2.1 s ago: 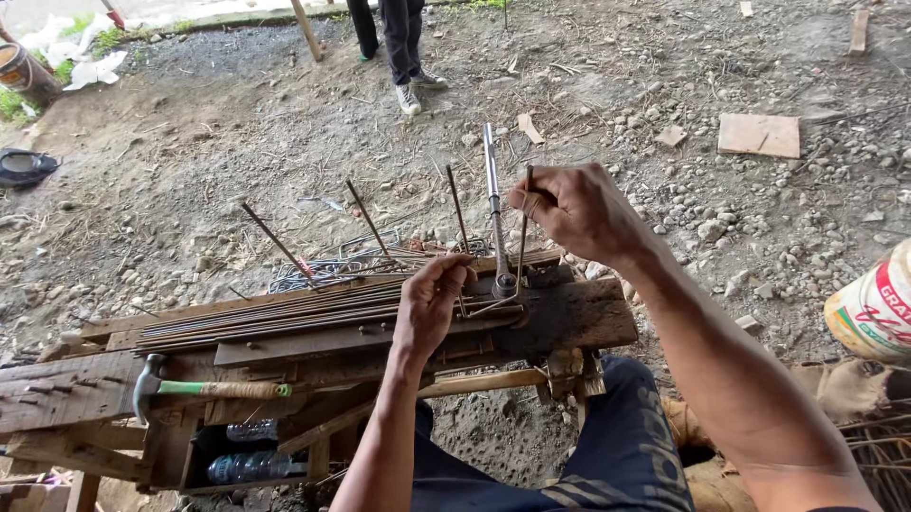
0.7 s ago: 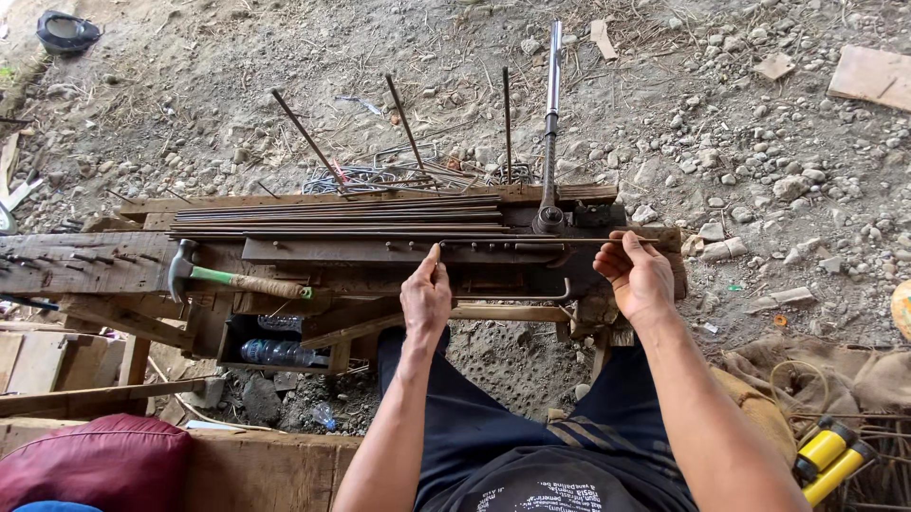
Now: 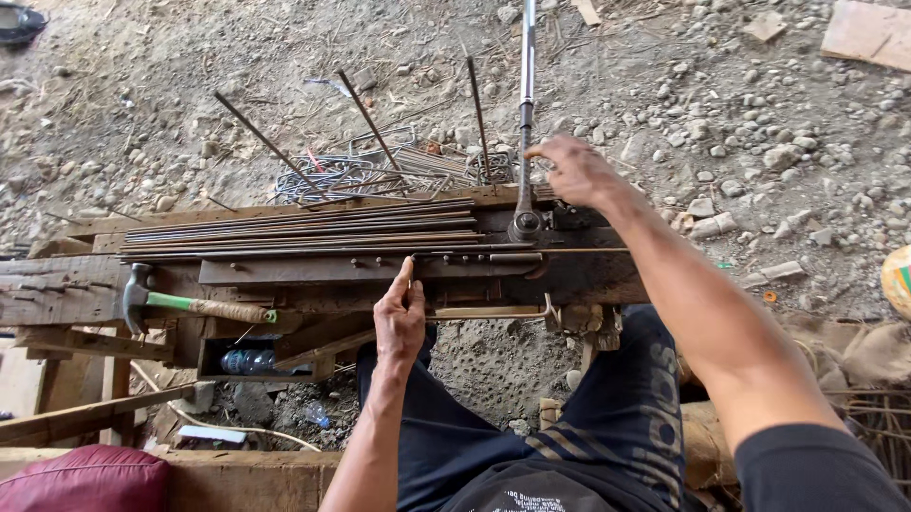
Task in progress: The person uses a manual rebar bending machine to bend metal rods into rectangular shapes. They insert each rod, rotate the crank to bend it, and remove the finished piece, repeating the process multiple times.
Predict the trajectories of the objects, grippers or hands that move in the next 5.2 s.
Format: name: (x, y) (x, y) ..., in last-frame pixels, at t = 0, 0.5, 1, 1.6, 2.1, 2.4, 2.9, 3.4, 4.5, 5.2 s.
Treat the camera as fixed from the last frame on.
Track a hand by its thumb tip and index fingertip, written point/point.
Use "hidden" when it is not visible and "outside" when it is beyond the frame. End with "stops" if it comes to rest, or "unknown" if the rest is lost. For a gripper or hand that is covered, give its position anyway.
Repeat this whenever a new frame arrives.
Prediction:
bender lever with chrome handle: (527, 114) (580, 131) (687, 166) (717, 184) (755, 298) (754, 335) (749, 348) (745, 327) (736, 283) (736, 282)
thin steel rod: (470, 253) (468, 259) (467, 259) (422, 265) (420, 269) (417, 270) (420, 266) (422, 268) (464, 261) (517, 247)
left hand: (419, 286)/(413, 258) (417, 291)/(407, 267) (416, 292)/(405, 266) (540, 324)/(538, 320) (534, 324)/(531, 321) (528, 324)/(530, 321) (533, 325)/(536, 321) (539, 329)/(537, 318) (413, 312)/(439, 287) (517, 380)/(524, 350)
right hand: (551, 176)/(527, 160) (569, 161)/(565, 165) (709, 170)/(691, 148) (732, 173)/(732, 166) (747, 308)/(779, 330) (735, 349)/(767, 361) (733, 362)/(760, 366) (736, 341)/(763, 349) (735, 301)/(768, 306) (740, 296)/(760, 292)

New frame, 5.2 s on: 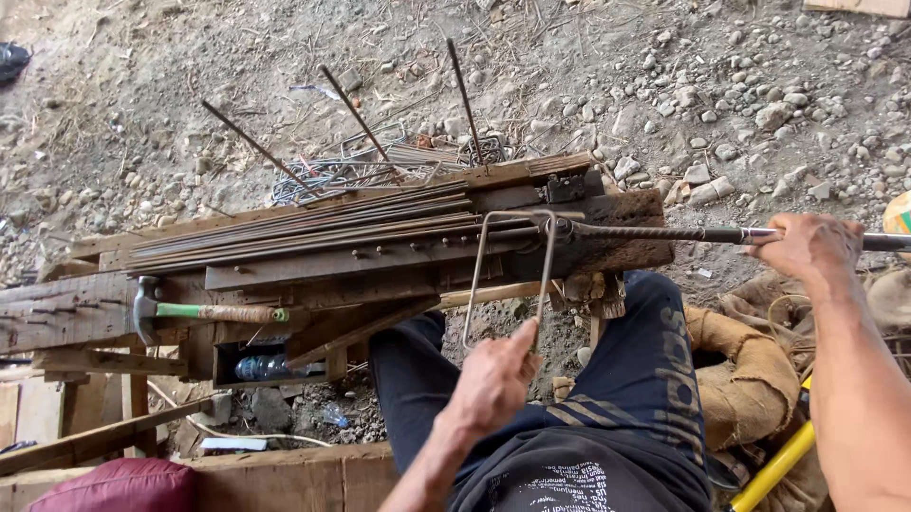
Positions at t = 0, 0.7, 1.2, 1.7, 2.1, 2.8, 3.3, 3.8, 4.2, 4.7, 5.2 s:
bender lever with chrome handle: (743, 235) (743, 232) (728, 193) (672, 136) (653, 126) (671, 145) (715, 286) (724, 265) (720, 345) (736, 302) (733, 284)
thin steel rod: (520, 216) (521, 228) (524, 226) (516, 234) (515, 236) (522, 230) (538, 233) (547, 236) (542, 245) (545, 249) (579, 248)
left hand: (531, 347)/(536, 318) (554, 363)/(541, 325) (562, 366)/(541, 316) (564, 367)/(546, 320) (563, 367)/(546, 320) (561, 361)/(544, 311) (560, 354)/(545, 303) (566, 346)/(552, 299) (565, 346)/(555, 295) (576, 323)/(565, 299) (570, 254)/(554, 266)
right hand: (748, 249)/(768, 243) (750, 247)/(774, 246) (736, 194)/(763, 205) (705, 140)/(720, 131) (669, 116)/(675, 116) (702, 146)/(696, 131) (735, 308)/(784, 324) (762, 282)/(782, 298) (728, 373)/(749, 379) (746, 329)/(771, 329) (746, 307)/(768, 302)

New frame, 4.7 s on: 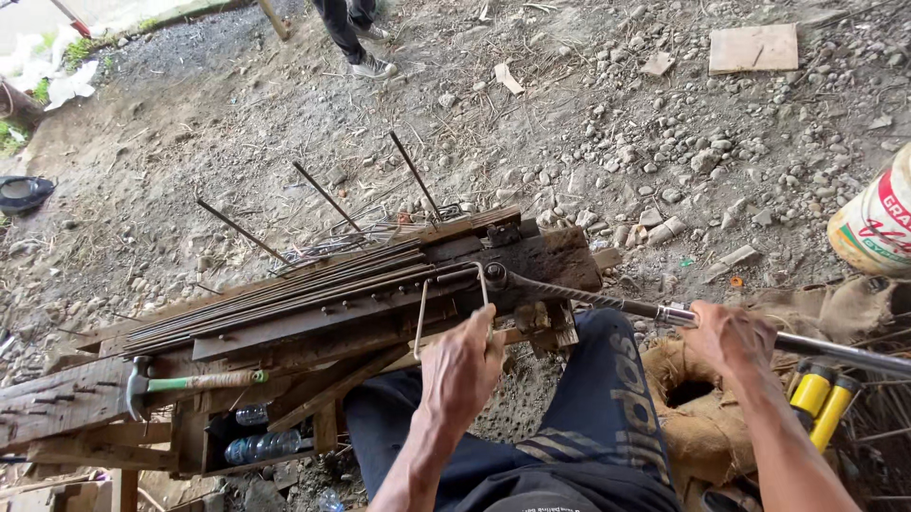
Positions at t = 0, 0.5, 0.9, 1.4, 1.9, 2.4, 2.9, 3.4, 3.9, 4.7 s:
bender lever with chrome handle: (680, 316) (677, 301) (671, 276) (450, 160) stops
thin steel rod: (458, 269) (475, 261) (475, 254) (476, 245) (418, 391) (369, 317) (354, 239) (341, 243) (356, 234) (356, 234)
left hand: (500, 331)/(490, 313) (477, 269)/(467, 281) (469, 234)/(477, 244) (373, 295)/(385, 303) (359, 401)/(366, 414) (349, 418)/(343, 401) (379, 448)/(378, 430) (367, 417)/(369, 399) (393, 425)/(397, 402) (351, 357)/(346, 341)
right hand: (679, 333)/(701, 331) (679, 315)/(695, 307) (688, 277)/(690, 279) (548, 214)/(494, 211) (473, 377)/(471, 374) (450, 271)/(451, 284) (391, 206)/(392, 207) (403, 214)/(407, 215) (419, 261)/(417, 253) (437, 278)/(445, 295)

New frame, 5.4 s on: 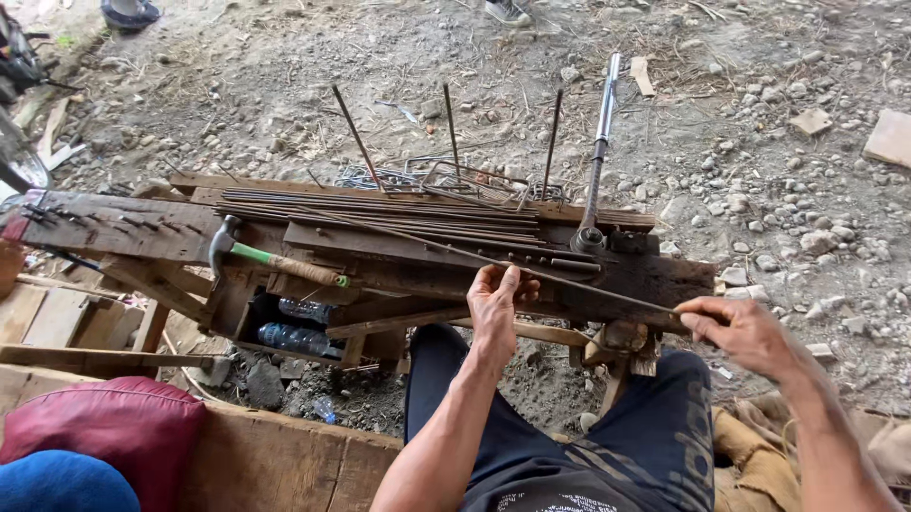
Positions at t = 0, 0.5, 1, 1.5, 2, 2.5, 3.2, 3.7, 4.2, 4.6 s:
bender lever with chrome handle: (599, 146) (599, 146) (599, 146) (599, 146) (599, 146) (599, 146) (599, 146) (605, 145) (708, 189) (721, 203)
thin steel rod: (484, 259) (461, 244) (433, 238) (422, 236) (416, 236) (414, 234) (414, 232) (414, 232) (422, 233) (428, 237)
left hand: (515, 266)/(511, 271) (488, 249)/(495, 257) (474, 279)/(480, 275) (449, 247)/(448, 233) (495, 253)/(490, 241) (497, 251)/(490, 242) (497, 251)/(490, 242) (498, 251)/(491, 241) (498, 252)/(492, 245) (498, 256)/(492, 250)
right hand: (691, 324)/(679, 315) (650, 276)/(641, 270) (629, 277)/(628, 267) (626, 273)/(626, 263) (615, 267)/(615, 263) (619, 261)/(617, 263) (632, 239)/(627, 242) (613, 210)/(588, 183) (714, 193)/(700, 188) (732, 200)/(735, 206)

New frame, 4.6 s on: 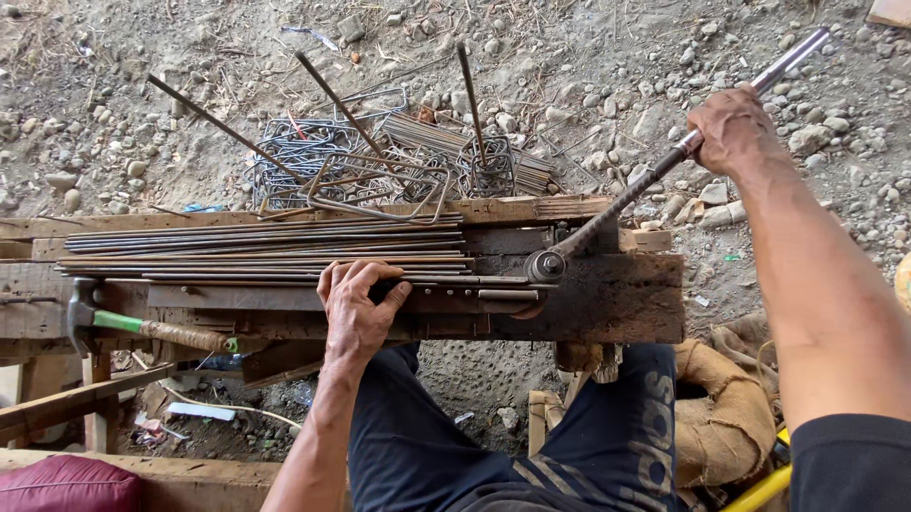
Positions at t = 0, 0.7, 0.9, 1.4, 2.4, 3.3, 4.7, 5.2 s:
bender lever with chrome handle: (690, 144) (713, 171) (712, 165) (710, 166) (774, 418) (772, 327) (706, 186) (561, 106)
thin steel rod: (313, 283) (313, 286) (312, 286) (313, 286) (285, 291) (285, 289) (297, 277) (292, 292)
left hand: (411, 286)/(403, 276) (412, 286)/(409, 287) (414, 287)/(412, 285) (416, 287)/(411, 285) (416, 278)/(412, 265) (414, 281)/(416, 271) (266, 279)/(277, 259) (276, 286)/(279, 268)
right hand: (704, 137)/(708, 147) (741, 178)/(723, 157) (736, 173)/(716, 142) (731, 168)/(727, 171) (744, 403)/(774, 439) (743, 336)/(771, 304) (701, 247)/(694, 179) (546, 312)/(565, 306)

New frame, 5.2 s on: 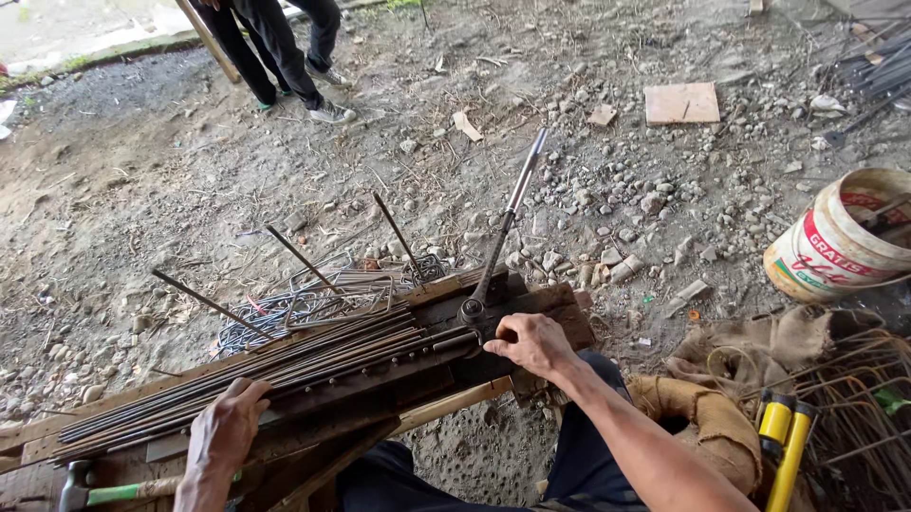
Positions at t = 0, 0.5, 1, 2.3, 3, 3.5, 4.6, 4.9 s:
bender lever with chrome handle: (510, 215) (510, 215) (510, 215) (510, 215) (510, 215) (510, 215) (455, 214) (486, 217)
thin steel rod: (285, 390) (280, 383) (282, 377) (521, 250) (569, 303) (544, 303) (532, 307) (530, 311)
left hand: (267, 400)/(269, 383) (268, 396)/(271, 379) (277, 377)/(281, 363) (343, 439)/(346, 422) (335, 387)/(332, 369) (366, 377)/(360, 359) (365, 383)/(361, 364) (360, 382)/(362, 369)
right hand: (486, 343)/(501, 336) (477, 340)/(488, 339) (495, 283)/(499, 290) (621, 309)/(614, 298) (597, 306)/(597, 298) (564, 302)/(558, 293) (466, 260)/(458, 264) (473, 246)/(483, 244)

